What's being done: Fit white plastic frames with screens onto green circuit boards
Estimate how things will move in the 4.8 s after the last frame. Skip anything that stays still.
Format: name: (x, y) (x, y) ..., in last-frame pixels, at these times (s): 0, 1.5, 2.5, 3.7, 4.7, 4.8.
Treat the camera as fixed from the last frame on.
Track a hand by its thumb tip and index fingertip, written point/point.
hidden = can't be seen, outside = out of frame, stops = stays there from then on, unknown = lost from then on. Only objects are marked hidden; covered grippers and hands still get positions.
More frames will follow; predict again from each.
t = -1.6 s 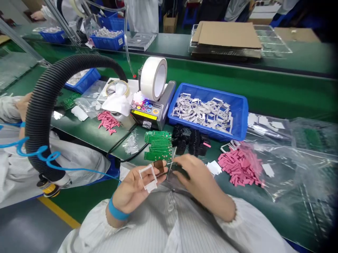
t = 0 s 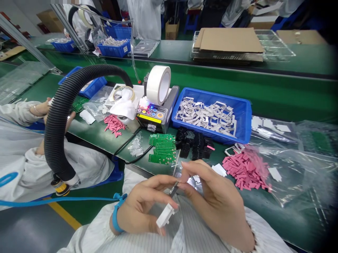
white plastic frame: (166, 215) (164, 208) (154, 181) (162, 172) (154, 167) (153, 168)
small dark glass screen: (174, 190) (170, 182) (167, 173) (165, 171) (154, 167) (153, 168)
left hand: (163, 238)/(175, 206) (165, 229)/(174, 198) (149, 180)/(166, 175) (170, 180)/(162, 167) (152, 166)/(158, 158) (150, 164)/(160, 158)
right hand: (184, 179)/(178, 164) (179, 175)/(173, 162) (172, 184)/(170, 165) (168, 176)/(176, 172) (204, 158)/(206, 154) (223, 156)/(222, 154)

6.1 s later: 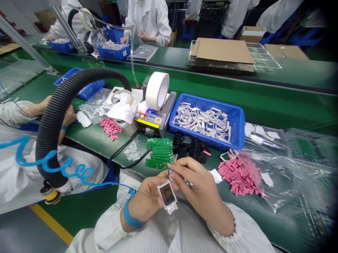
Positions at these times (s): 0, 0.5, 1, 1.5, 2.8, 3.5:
white plastic frame: (167, 195) (155, 179) (162, 203) (169, 206) (173, 204) (170, 195)
small dark glass screen: (167, 194) (155, 178) (162, 201) (169, 204) hidden hidden
white backing sheet: (172, 174) (163, 167) (178, 189) (203, 182) (174, 203) (170, 195)
pink rubber strip: (207, 153) (207, 153) (207, 153) (207, 153) (208, 154) (177, 184)
left hand: (163, 201)/(176, 190) (150, 182)/(162, 173) (155, 205)/(176, 196) (160, 203)/(184, 203) (165, 194)/(185, 192) (166, 193)/(178, 179)
right hand: (176, 172)/(169, 167) (181, 173)/(180, 179) (190, 186)/(173, 177) (208, 193)/(186, 175) (207, 153)/(206, 154) (183, 182)/(182, 187)

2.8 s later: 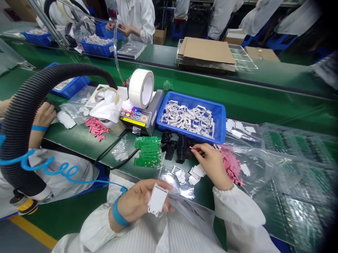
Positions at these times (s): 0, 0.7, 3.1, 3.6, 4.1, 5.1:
white plastic frame: (157, 200) (154, 192) hidden hidden hidden (131, 183)
white backing sheet: (157, 199) (154, 192) hidden hidden hidden (131, 183)
pink rubber strip: (193, 149) (161, 180) hidden hidden hidden (133, 172)
green circuit board: (168, 85) (168, 85) (213, 86) (210, 89) (207, 92) (144, 174)
left hand: (149, 191)/(170, 187) (149, 190)/(162, 175) unknown
right hand: (192, 148)/(192, 149) (167, 177)/(164, 183) (212, 85)/(215, 83) unknown

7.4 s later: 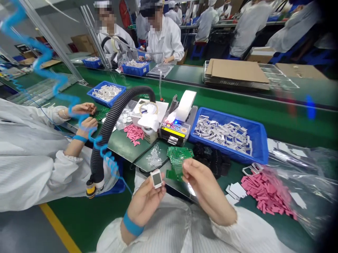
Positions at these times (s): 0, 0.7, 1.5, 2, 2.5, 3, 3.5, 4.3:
white plastic frame: (156, 179) (186, 172) (174, 171) (184, 178) (163, 176) (164, 176) hidden hidden
small dark glass screen: (157, 179) (187, 172) (175, 171) (185, 179) hidden hidden hidden hidden
green circuit board: (174, 175) (174, 175) (174, 175) (174, 175) (171, 176) (186, 173) (187, 198) (190, 197)
left hand: (154, 177)/(157, 172) (185, 170)/(186, 164) (169, 171)/(174, 166) (181, 176)/(184, 171) (167, 180)/(164, 167) (161, 173)/(168, 162) (189, 180)/(201, 190) (187, 182)/(199, 191)
right hand: (183, 160)/(186, 168) (193, 169)/(194, 176) (175, 197)/(172, 171) (214, 192)/(213, 191) (182, 180)/(184, 175) (198, 171)/(194, 168) (212, 189)/(211, 188) (213, 190)/(210, 189)

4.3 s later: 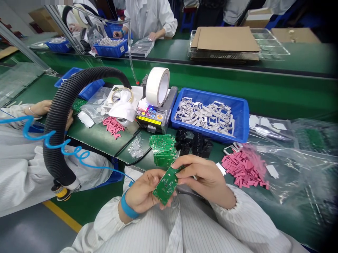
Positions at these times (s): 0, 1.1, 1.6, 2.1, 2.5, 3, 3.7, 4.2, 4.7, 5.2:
green circuit board: (166, 186) (249, 100) (294, 108) outside stops
white plastic frame: (229, 150) (229, 150) (229, 150) (231, 151) (227, 155) (176, 183) (101, 183) (84, 193) (114, 197) (177, 207)
small dark glass screen: hidden hidden hidden hidden hidden hidden (164, 179) (82, 191) (132, 244) (198, 200)
left hand: (157, 174)/(171, 181) (163, 173)/(172, 153) unknown
right hand: (179, 180)/(177, 180) (246, 116)/(249, 114) (246, 97)/(253, 103) (231, 150)/(230, 150) (230, 157)/(229, 159) (205, 158)/(203, 155) (146, 182)/(141, 178) (76, 196)/(78, 197) (131, 243)/(120, 234) (198, 193)/(190, 193)

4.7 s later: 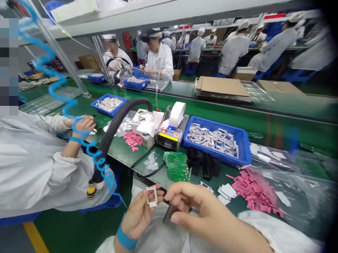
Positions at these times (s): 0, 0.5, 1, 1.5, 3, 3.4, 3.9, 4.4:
white plastic frame: (132, 203) (199, 207) (208, 217) (198, 207) (179, 196) (186, 211) (190, 212) (178, 192)
small dark glass screen: (171, 214) (216, 195) (217, 193) (205, 187) (200, 185) (201, 190) (200, 190) (193, 180)
right hand: (170, 215)/(163, 206) (214, 193)/(209, 190) (221, 189)/(221, 192) (211, 183)/(210, 188) (207, 198)/(202, 180) (210, 183)/(210, 187) (205, 182)/(206, 187) (205, 188)/(205, 195)

